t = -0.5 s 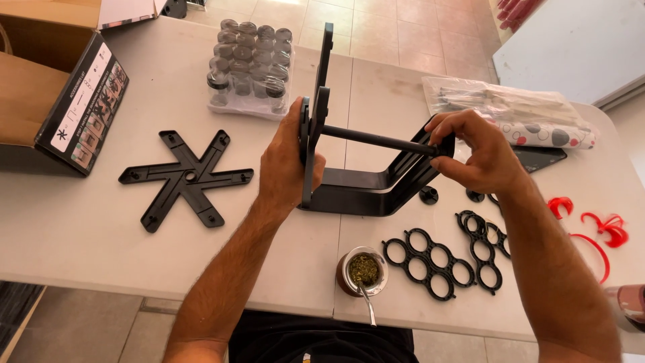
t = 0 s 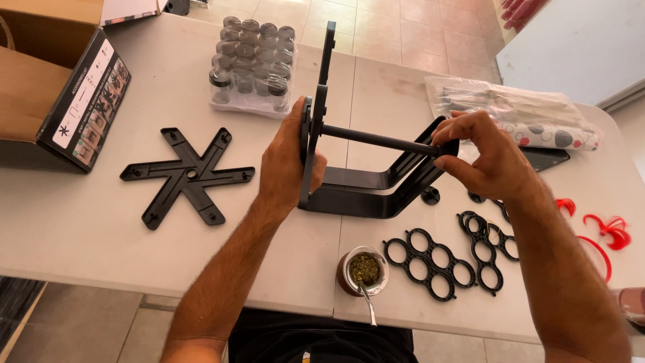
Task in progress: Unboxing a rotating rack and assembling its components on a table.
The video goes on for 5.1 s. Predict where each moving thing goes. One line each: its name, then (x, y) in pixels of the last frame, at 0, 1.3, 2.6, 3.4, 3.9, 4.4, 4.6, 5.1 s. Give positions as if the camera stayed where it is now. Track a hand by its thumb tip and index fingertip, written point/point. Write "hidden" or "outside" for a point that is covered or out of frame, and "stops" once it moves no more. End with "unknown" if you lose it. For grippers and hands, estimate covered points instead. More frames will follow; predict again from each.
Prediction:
left hand: (310, 162)/(298, 99) (314, 163)/(302, 102) (315, 165)/(305, 100) (317, 166)/(307, 102) (321, 168)/(312, 104) (318, 162)/(310, 103) (325, 160)/(312, 104) (338, 172)/(310, 106)
right hand: (439, 158)/(453, 136) (432, 158)/(422, 137) (437, 173)/(422, 142) (438, 160)/(417, 145) (417, 161)/(428, 153) (415, 160)/(416, 160) (418, 157)/(405, 147) (412, 160)/(404, 155)

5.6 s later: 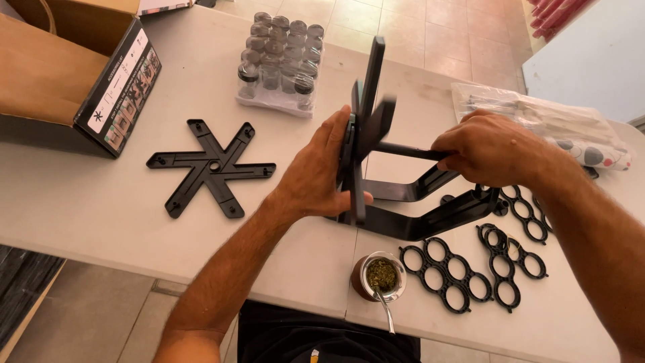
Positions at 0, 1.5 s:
left hand: (372, 198)/(343, 109) (358, 185)/(358, 115)

